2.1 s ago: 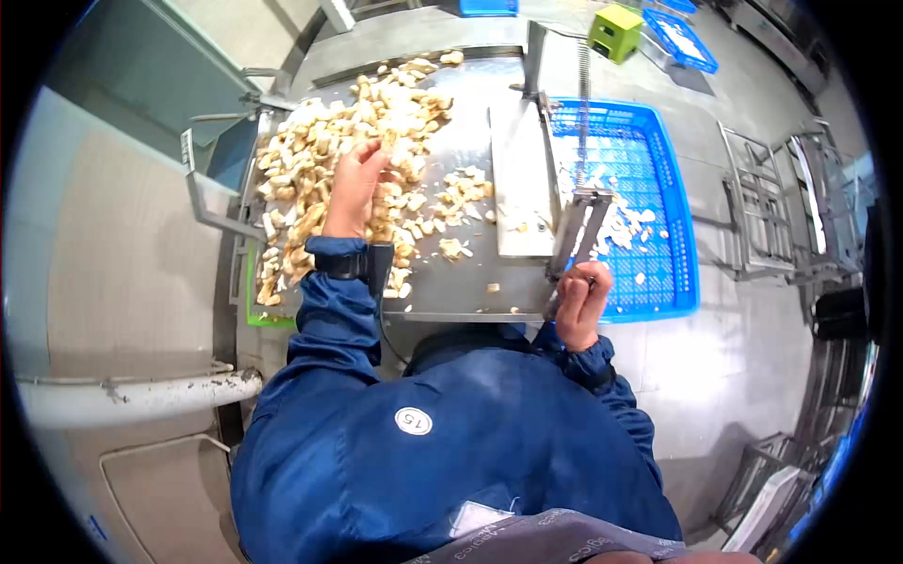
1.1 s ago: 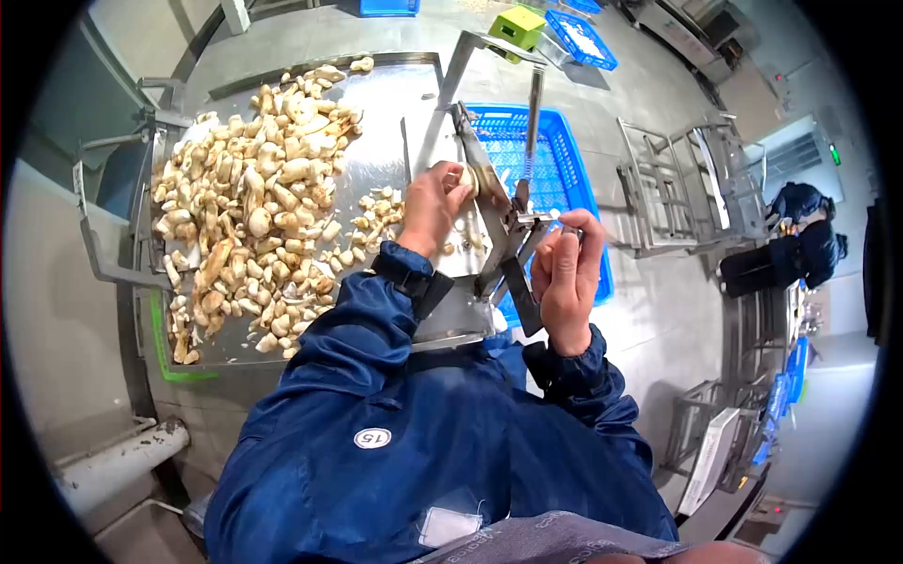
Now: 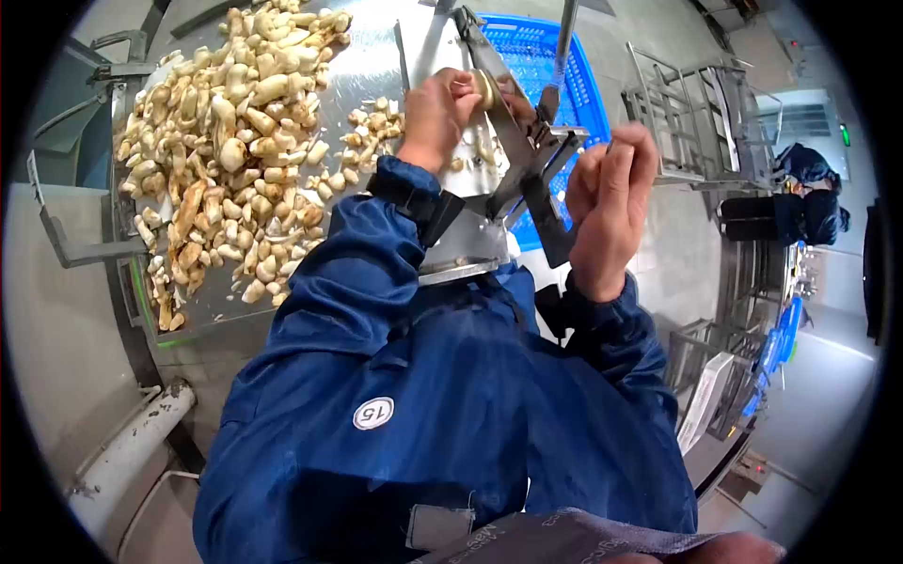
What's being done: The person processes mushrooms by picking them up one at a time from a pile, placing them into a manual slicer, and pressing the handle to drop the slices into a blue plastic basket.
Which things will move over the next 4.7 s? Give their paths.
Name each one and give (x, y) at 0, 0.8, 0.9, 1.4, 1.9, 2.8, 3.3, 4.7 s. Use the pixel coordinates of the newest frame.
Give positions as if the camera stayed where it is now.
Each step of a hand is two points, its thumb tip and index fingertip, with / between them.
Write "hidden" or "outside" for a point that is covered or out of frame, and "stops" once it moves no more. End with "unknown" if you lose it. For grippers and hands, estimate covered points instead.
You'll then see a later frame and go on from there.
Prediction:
metal slicer blade lever with handle: (528, 162) (533, 168) (513, 162) (503, 158) (524, 158) (509, 166) (506, 174) (524, 166)
left hand: (475, 94)/(470, 82) (486, 96)/(481, 90) (482, 95)/(480, 90) (478, 89)/(481, 86) (507, 78)/(494, 61) (432, 104)/(430, 81) (249, 150)/(229, 135) (324, 140)/(323, 127)
right hand: (621, 148)/(610, 139) (625, 152)/(609, 134) (586, 201)/(573, 187) (554, 224)/(547, 216) (541, 228)/(537, 211) (543, 225)/(544, 211) (545, 225)/(544, 210) (528, 223)/(534, 210)

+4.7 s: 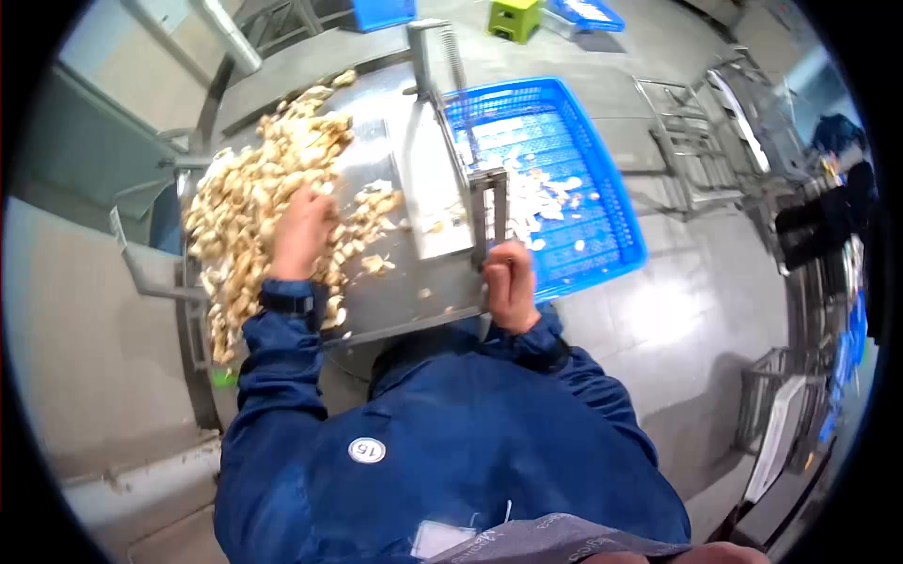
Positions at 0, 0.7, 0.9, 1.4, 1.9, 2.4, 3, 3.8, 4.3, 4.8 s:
metal slicer blade lever with handle: (476, 214) (464, 211) (446, 205) (432, 211) (443, 215) (452, 212) (452, 212) (453, 211) (457, 215) (458, 218)
pale mushroom piece: (327, 192) (448, 159) (455, 158) (447, 160) (450, 159) (453, 162) hidden hidden hidden hidden
left hand: (332, 218)/(331, 208) (441, 153)/(443, 152) (448, 152)/(447, 153) (443, 150)/(439, 154) (447, 156)/(445, 156) (448, 155)/(448, 153) (449, 160)/(445, 154) (437, 153)/(442, 157) (465, 133)/(463, 121) (299, 241)/(293, 231)
right hand: (490, 264)/(491, 251) (500, 265)/(502, 253) (502, 195)/(499, 187) (505, 189)/(497, 194) (500, 249)/(500, 241) (504, 260)/(506, 254) (499, 262)/(502, 249) (503, 250)/(506, 243) (503, 261)/(505, 250) (499, 260)/(500, 249)

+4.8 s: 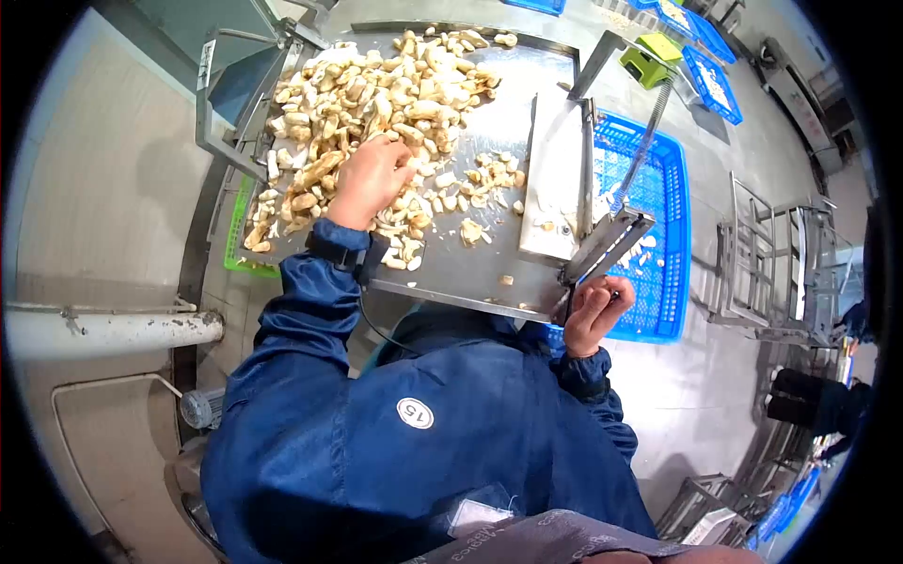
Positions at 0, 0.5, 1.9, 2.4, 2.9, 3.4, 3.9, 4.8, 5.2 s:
metal slicer blade lever with handle: (584, 233) (589, 232) (580, 218) (583, 218) (582, 228) (589, 230) (587, 226) (585, 213) (588, 210)
pale mushroom piece: hidden (459, 137) (585, 178) hidden hidden hidden hidden hidden hidden
pale mushroom piece: hidden hidden hidden hidden hidden (473, 159) (583, 168) (581, 172) hidden
left hand: (409, 170)/(405, 156) (457, 142)/(444, 137) (584, 172)/(579, 171) (583, 169)/(584, 176) (527, 168)/(526, 158) (474, 162)/(459, 160) (582, 162)/(575, 162) (586, 169)/(582, 169) (585, 168)/(583, 167)

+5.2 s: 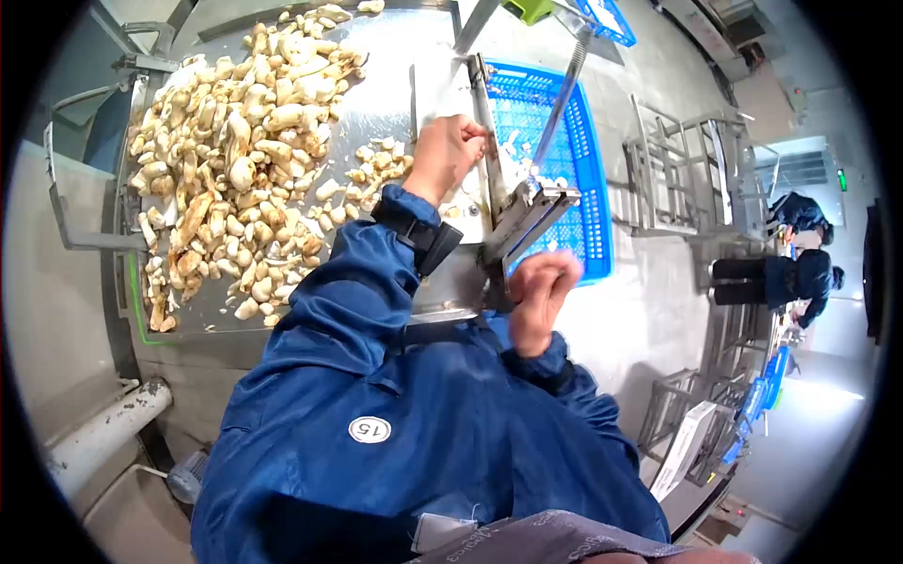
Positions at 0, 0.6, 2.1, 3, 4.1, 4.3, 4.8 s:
metal slicer blade lever with handle: (498, 195) (492, 203) (497, 208) (497, 198) (488, 209) (490, 211) (496, 216)
left hand: (483, 137)/(481, 135) (494, 131)/(492, 135) (479, 134)/(475, 132) (481, 132)/(473, 129) (501, 123)/(502, 121) (505, 127)/(508, 117) (279, 232)/(268, 222)

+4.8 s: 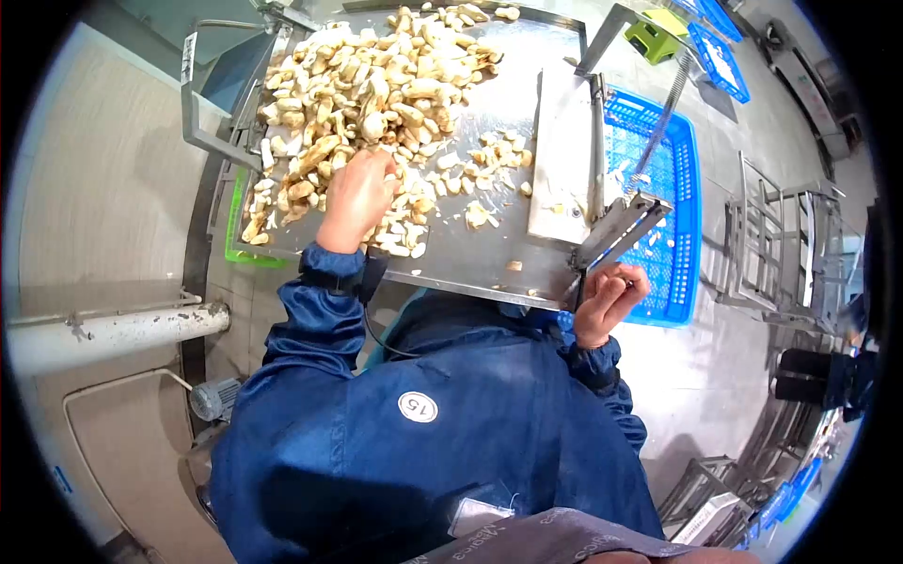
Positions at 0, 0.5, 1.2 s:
pale mushroom piece: (394, 172) (592, 145) (593, 151)
left hand: (397, 183)/(388, 172) (596, 137)/(590, 136) (596, 146)/(589, 144)

